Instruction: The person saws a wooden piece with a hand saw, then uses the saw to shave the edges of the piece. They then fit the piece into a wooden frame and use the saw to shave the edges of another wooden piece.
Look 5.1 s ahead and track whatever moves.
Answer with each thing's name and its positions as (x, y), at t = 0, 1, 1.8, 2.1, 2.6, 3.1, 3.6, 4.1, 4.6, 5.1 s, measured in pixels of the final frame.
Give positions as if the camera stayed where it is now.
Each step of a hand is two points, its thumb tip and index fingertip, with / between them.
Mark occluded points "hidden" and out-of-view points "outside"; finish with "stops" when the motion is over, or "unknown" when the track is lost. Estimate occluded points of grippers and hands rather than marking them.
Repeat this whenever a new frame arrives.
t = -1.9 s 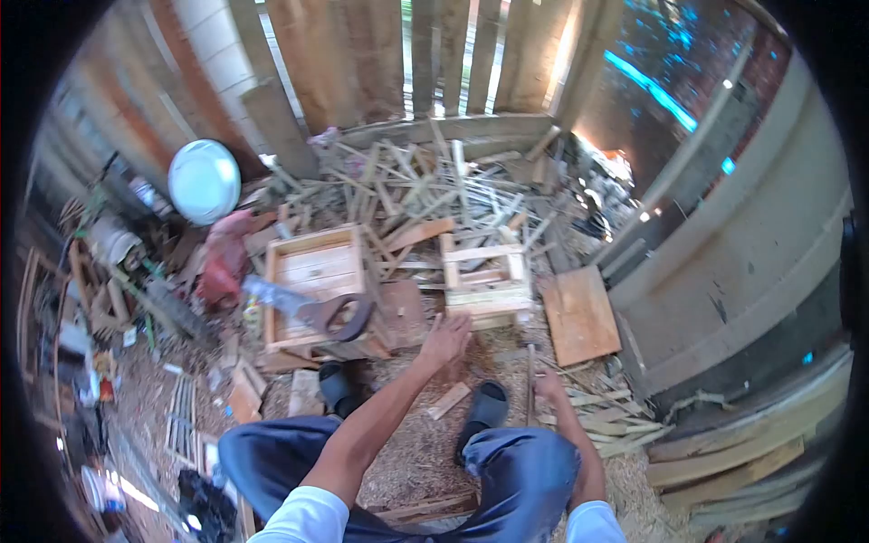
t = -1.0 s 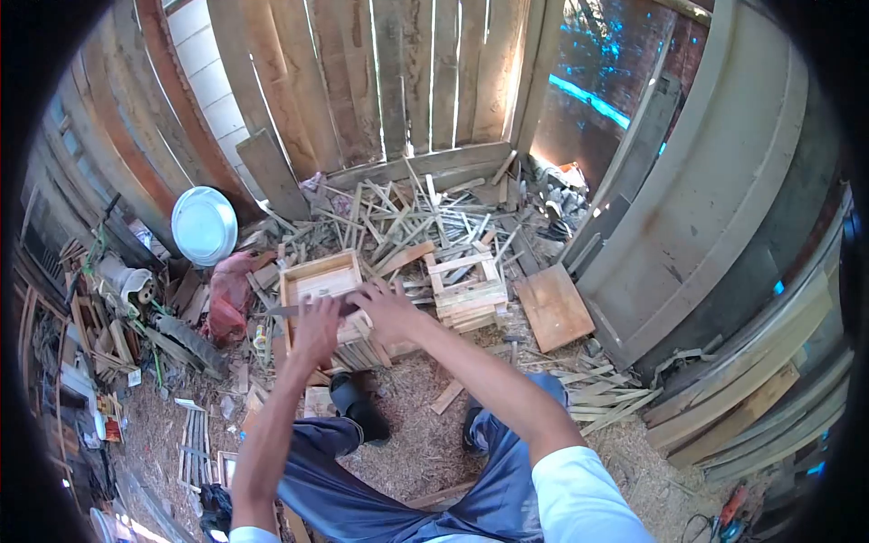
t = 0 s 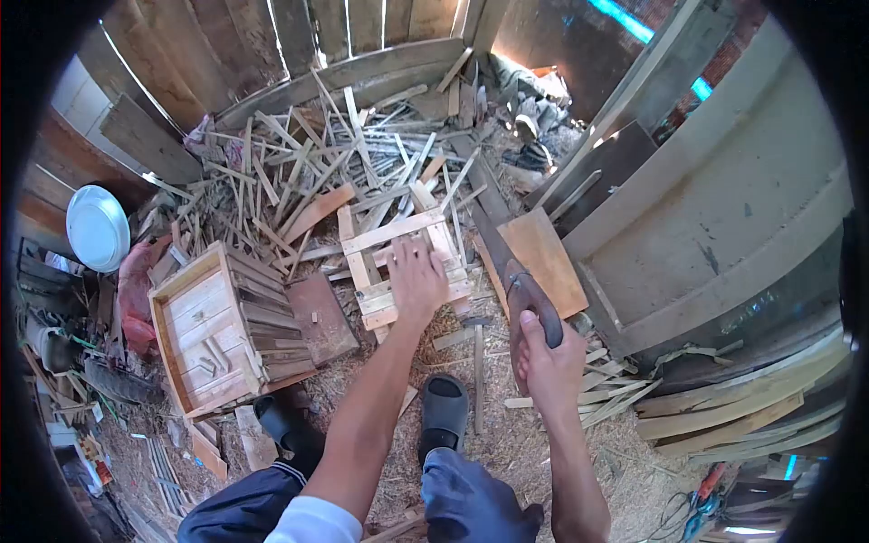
hand saw with brown handle: (516, 281) (527, 307) (502, 308) (503, 313) (502, 319) (510, 370) (504, 344) (499, 350) (489, 322) (506, 341)
small pale wooden stool frame: (402, 261) (412, 269) (412, 267) (411, 268) (410, 268) (408, 264) (417, 269) stops
left hand: (433, 250)/(421, 243) (449, 263)/(441, 283) (449, 263)/(439, 284) (448, 263)/(439, 284) (447, 262)/(439, 284) (442, 256)/(435, 281) (453, 275)/(442, 290) stops
right hand: (526, 311)/(525, 333) (545, 344)/(546, 363) (517, 333)/(519, 348) (518, 348)/(521, 363) (513, 356)/(518, 371) (527, 407)/(524, 417) (518, 392)/(518, 406) (507, 399)/(506, 416) (494, 356)/(494, 371) (517, 378)/(517, 396)

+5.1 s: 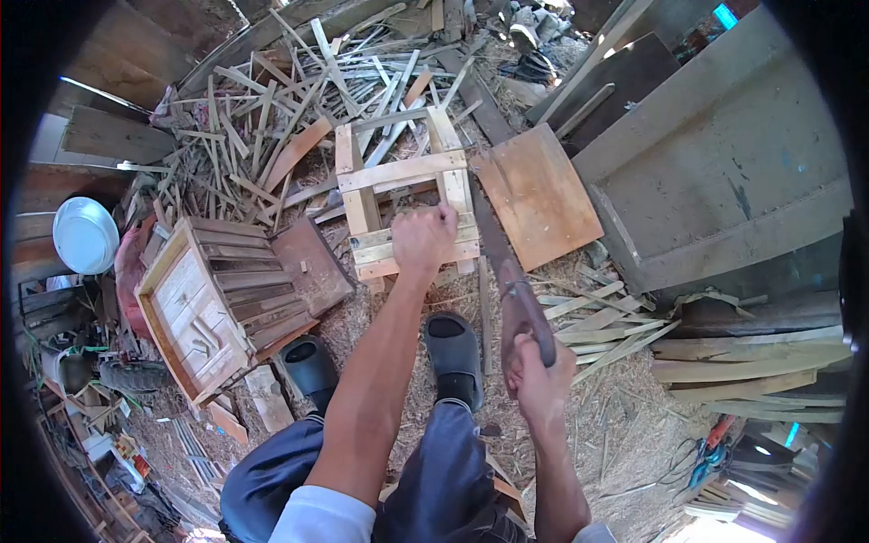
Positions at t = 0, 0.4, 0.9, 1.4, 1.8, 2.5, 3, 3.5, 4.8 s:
hand saw with brown handle: (511, 282) (496, 281) (488, 287) (494, 285) (494, 305) (499, 310) (491, 264) (495, 315) (485, 244)
right hand: (522, 332)/(522, 354) (498, 336)/(498, 355) (494, 344)/(495, 367) (495, 346)/(500, 358) (494, 360)/(497, 373) (499, 367)/(495, 378) (489, 310)/(490, 318) (491, 369)/(489, 372) (481, 279)/(481, 291)

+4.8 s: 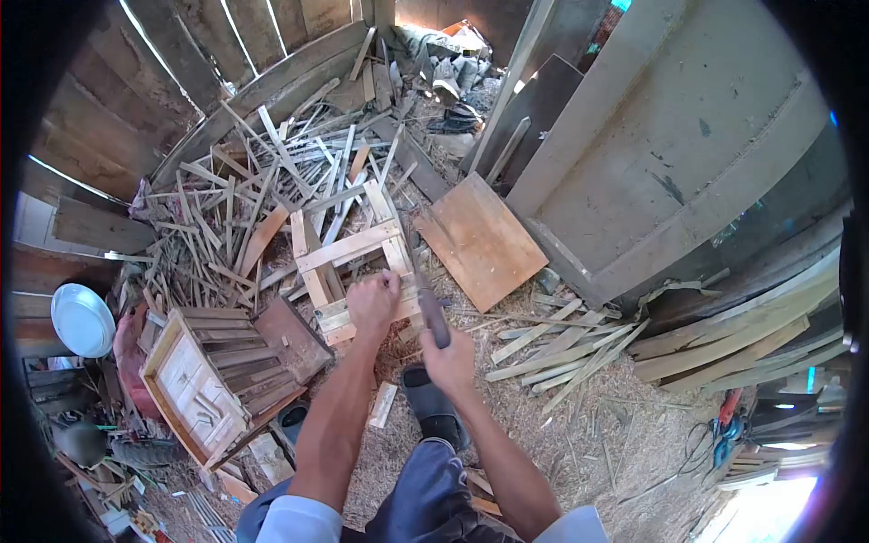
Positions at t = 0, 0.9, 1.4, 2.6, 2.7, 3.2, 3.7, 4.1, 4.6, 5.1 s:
hand saw with brown handle: (425, 299) (440, 345) (429, 306) (518, 378) (518, 365) (457, 333) (474, 337) (482, 333) (478, 329) (442, 331)
right hand: (426, 329)/(430, 340) (453, 392)/(460, 403) (436, 350)/(448, 361) (569, 420)/(576, 439) (568, 410)/(574, 429) (483, 379)/(486, 395) (517, 373)/(522, 390) (523, 374)/(528, 392) (513, 377)/(517, 397) (457, 381)/(460, 396)

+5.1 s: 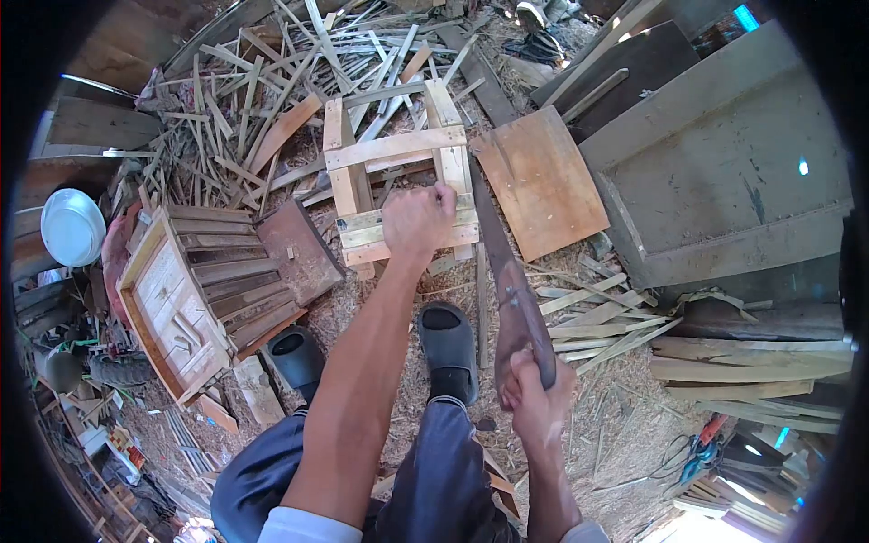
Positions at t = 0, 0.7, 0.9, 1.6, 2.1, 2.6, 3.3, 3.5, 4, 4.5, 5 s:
hand saw with brown handle: (509, 281) (491, 244) (498, 278) (498, 304) (490, 263) (496, 275) (495, 262) (491, 271) (489, 256) (492, 302) (486, 234)
right hand: (516, 349)/(514, 367) (491, 290)/(494, 310) (500, 344)/(496, 362) (492, 365)/(497, 378) (480, 318)/(486, 333) (489, 330)/(496, 343) (484, 320)/(490, 335) (481, 332)/(484, 342) (479, 307)/(481, 324) (482, 358)/(484, 369) (474, 284)/(483, 302)

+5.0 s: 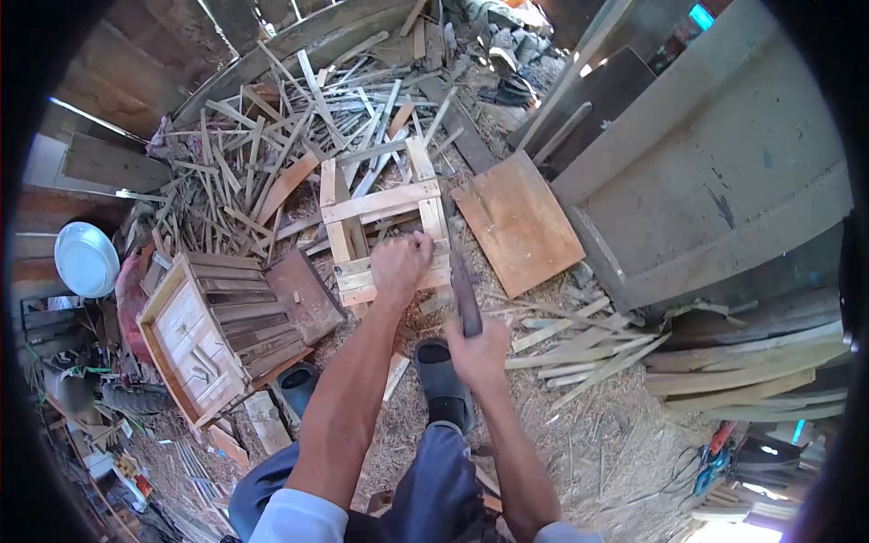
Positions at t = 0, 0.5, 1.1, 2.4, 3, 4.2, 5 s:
hand saw with brown handle: (459, 276) (459, 342) (460, 317) (461, 303) (462, 261) (471, 288) (463, 261)
right hand: (450, 318)/(461, 334) (441, 389)/(451, 397) (452, 371)/(462, 380) (449, 355)/(461, 351) (459, 312)/(463, 313) (478, 332)/(482, 352) (463, 288)/(466, 308)

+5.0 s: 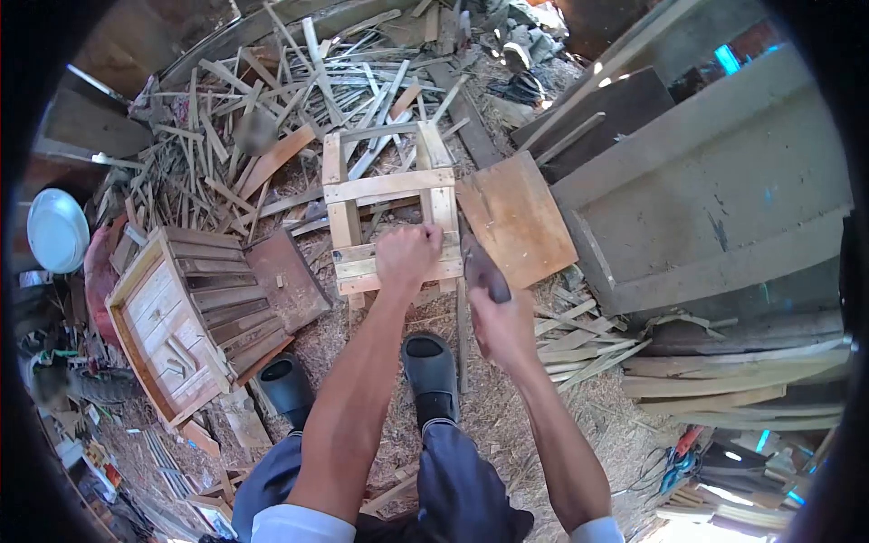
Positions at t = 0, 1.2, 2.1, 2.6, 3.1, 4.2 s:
hand saw with brown handle: (475, 258) (502, 278) (478, 314) (481, 324) (475, 320) (475, 320)
thin wooden slat: hidden hidden (574, 376) (574, 376) (571, 364) (380, 409)
left hand: (429, 223)/(418, 242) (428, 220)/(417, 237) (452, 340)/(449, 336) (509, 353)/(508, 345) (500, 361)/(511, 350) (407, 365)/(400, 355)
right hand: (478, 287)/(479, 307) (507, 326)/(506, 342) (490, 343)/(474, 341) (557, 367)/(559, 353) (590, 348)/(595, 341) (451, 347)/(444, 340)

